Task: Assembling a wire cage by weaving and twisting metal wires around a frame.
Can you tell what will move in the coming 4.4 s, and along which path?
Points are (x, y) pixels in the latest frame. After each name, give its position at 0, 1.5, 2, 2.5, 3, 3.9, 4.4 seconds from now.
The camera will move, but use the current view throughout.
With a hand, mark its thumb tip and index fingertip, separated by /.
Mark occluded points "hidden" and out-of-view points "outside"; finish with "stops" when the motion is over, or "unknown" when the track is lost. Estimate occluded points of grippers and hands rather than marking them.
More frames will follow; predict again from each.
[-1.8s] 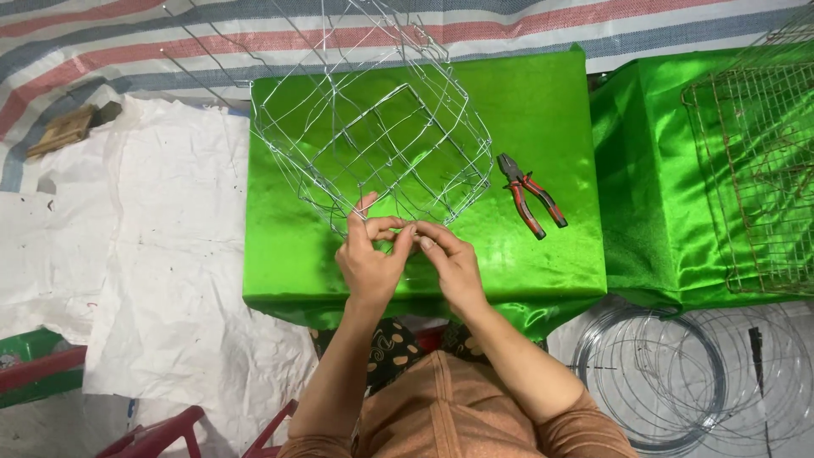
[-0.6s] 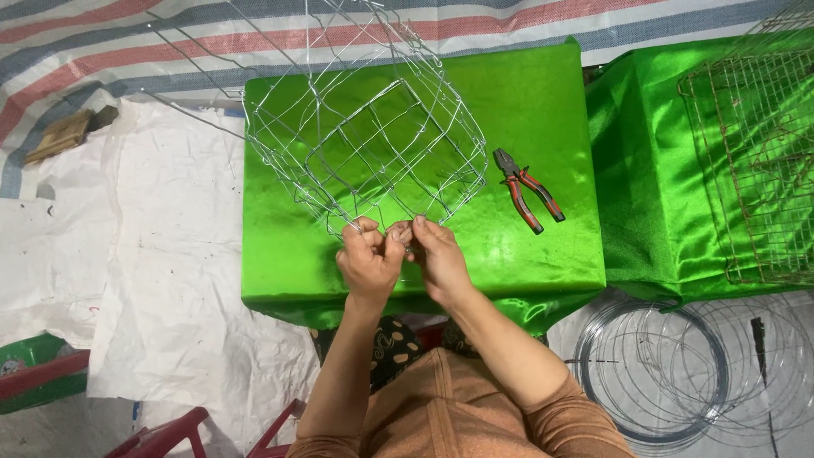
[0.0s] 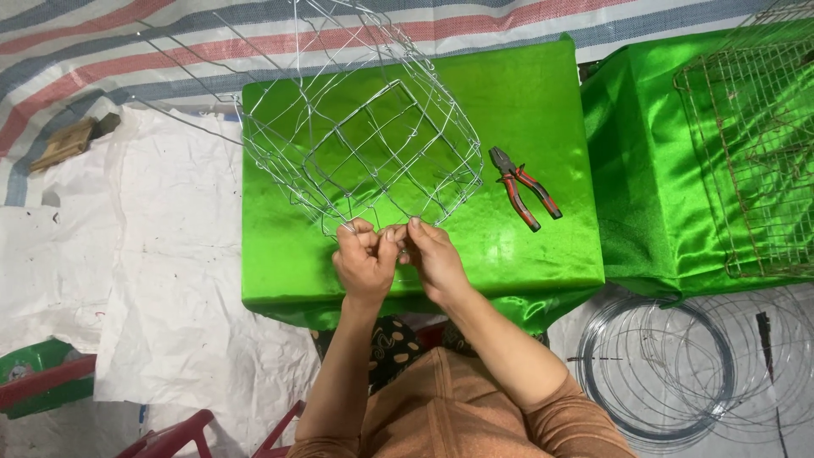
left hand: (387, 232)/(373, 227) (352, 226)/(351, 203) (330, 198)/(339, 206) (321, 220)/(288, 194) (380, 214)/(370, 192) (357, 200)/(360, 191) (355, 201)/(365, 198)

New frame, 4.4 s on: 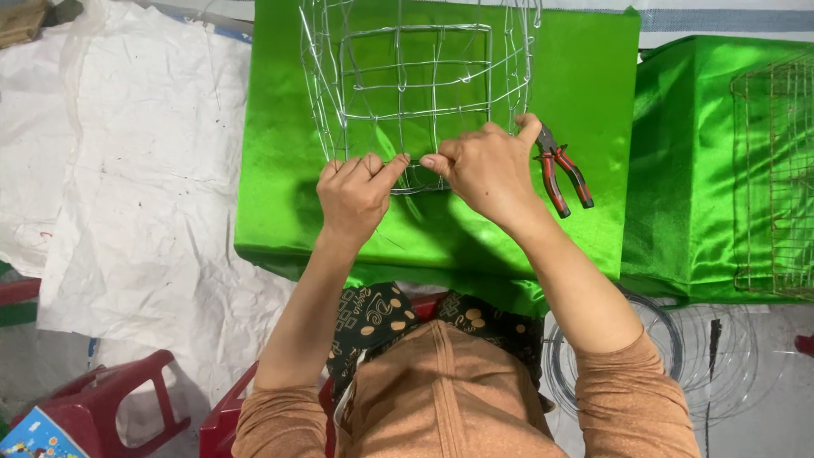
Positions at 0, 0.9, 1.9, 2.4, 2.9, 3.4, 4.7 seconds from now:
silver wire cage frame: (417, 79) (410, 83) (404, 80) (404, 80) (405, 78) (404, 77) (398, 71)
left hand: (395, 165)/(402, 163) (353, 179)/(352, 178) (345, 230)/(309, 220) (417, 211)/(400, 183) (407, 194)/(402, 166) (413, 185)/(410, 161) (391, 193)/(389, 169)
right hand: (426, 157)/(450, 170) (415, 156)/(439, 155) (483, 212)/(493, 192) (478, 214)/(481, 200) (460, 213)/(454, 202) (421, 205)/(422, 184) (479, 195)/(484, 176)

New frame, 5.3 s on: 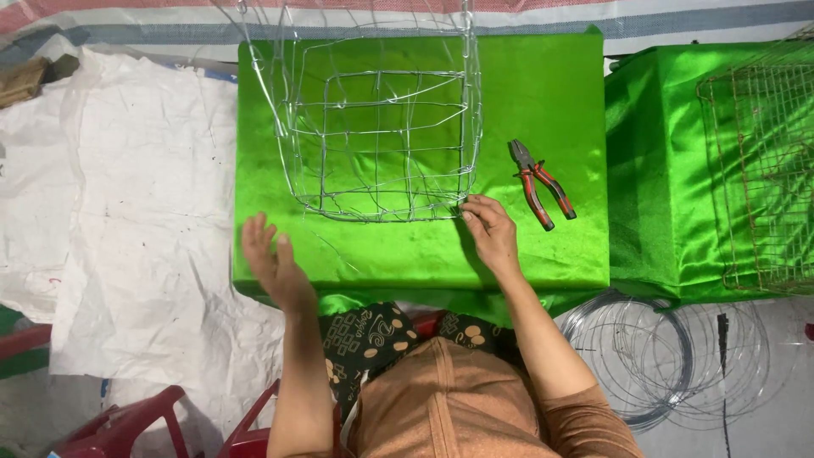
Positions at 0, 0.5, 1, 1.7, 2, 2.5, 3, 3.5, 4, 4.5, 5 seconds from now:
silver wire cage frame: (375, 108) (409, 86) (417, 126) (415, 138) (415, 131) (419, 131) (421, 134) (418, 108) (406, 126) (409, 127) (416, 125)
left hand: (283, 238)/(248, 223) (314, 167)/(309, 140) (307, 174)/(292, 136) (331, 261)/(316, 229) (329, 229)/(338, 214) (334, 236)/(329, 206) (329, 235)/(283, 189) (347, 226)/(353, 217) (346, 254)/(341, 229) (340, 251)/(329, 218) (376, 248)/(380, 234)
right hand: (465, 214)/(462, 206) (517, 152)/(509, 153) (559, 141)/(532, 122) (552, 230)/(528, 197) (544, 187)/(522, 169) (555, 194)/(533, 174) (558, 194)/(541, 173) (478, 207)/(477, 202) (480, 215)/(474, 207) (471, 245)/(479, 228) (416, 233)/(443, 223)

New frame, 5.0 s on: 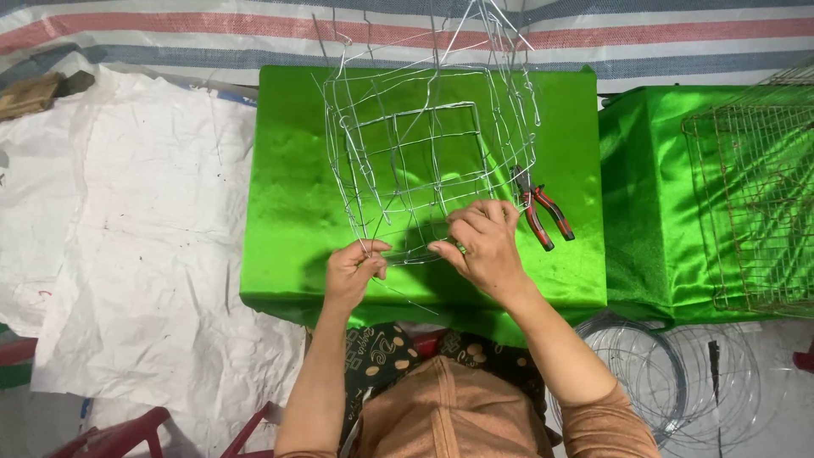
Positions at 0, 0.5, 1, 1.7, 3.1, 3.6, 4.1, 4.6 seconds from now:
silver wire cage frame: (430, 146) (436, 143) (428, 137) (418, 143) (432, 137) (433, 139) (450, 209) (450, 209)
left hand: (386, 261)/(390, 248) (387, 241)/(389, 232) (384, 248)/(383, 228) (380, 252)/(365, 223) (375, 243)/(340, 212) (399, 199)/(373, 182) (362, 209)/(349, 191) (363, 236)/(352, 220)
right hand: (429, 245)/(453, 238) (434, 243)/(461, 246) (450, 251)/(456, 234) (514, 234)/(501, 230) (490, 180)/(503, 164) (484, 179)/(506, 173) (531, 201)/(549, 184) (608, 361)/(613, 359)

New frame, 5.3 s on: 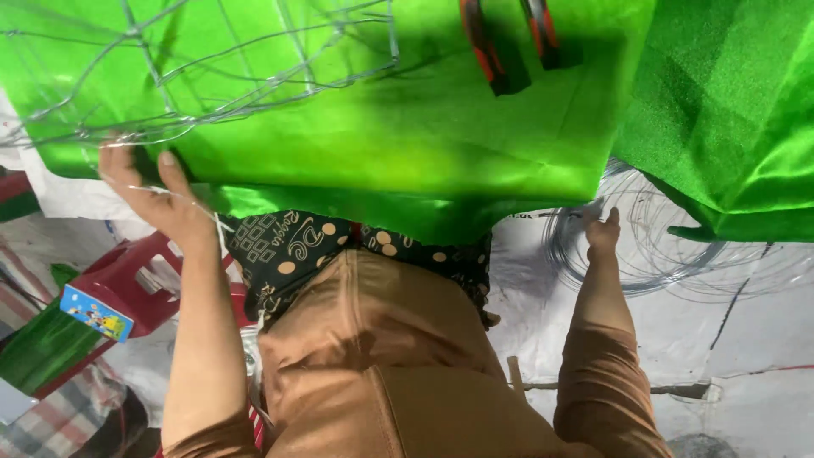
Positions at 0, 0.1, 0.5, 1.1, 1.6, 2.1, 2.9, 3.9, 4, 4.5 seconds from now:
left hand: (163, 155)/(124, 142) (148, 170)/(119, 155) (166, 194)/(141, 180) (147, 208)/(131, 201) (143, 200)/(130, 191) (153, 202)/(135, 192) (147, 206)/(127, 192) (148, 223)/(128, 203) (149, 222)/(124, 206) (152, 216)/(128, 200)
right hand: (594, 218)/(617, 208) (586, 204)/(616, 194) (569, 203)/(599, 205) (565, 220)/(568, 199) (571, 208)/(579, 199) (685, 234)/(690, 230) (635, 244)/(648, 240) (611, 164)/(596, 154) (616, 162)/(602, 155) (588, 206)/(582, 205)

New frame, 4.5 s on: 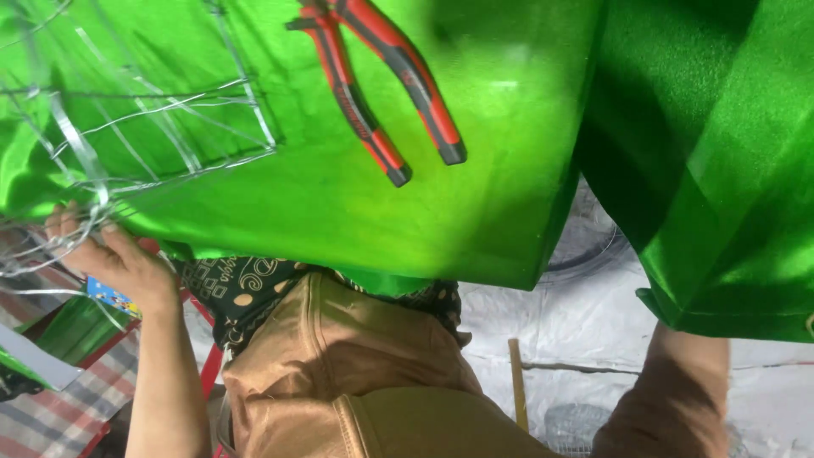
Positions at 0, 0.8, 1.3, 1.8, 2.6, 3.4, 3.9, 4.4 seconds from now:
long strand of silver wire: hidden (116, 317) outside outside outside hidden hidden outside
left hand: (99, 227)/(75, 206) (285, 452)/(297, 405) outside outside outside unknown
right hand: (587, 217)/(582, 213) (288, 453)/(303, 434) outside/(193, 442) (251, 433)/(256, 384) (235, 375)/(186, 353) unknown

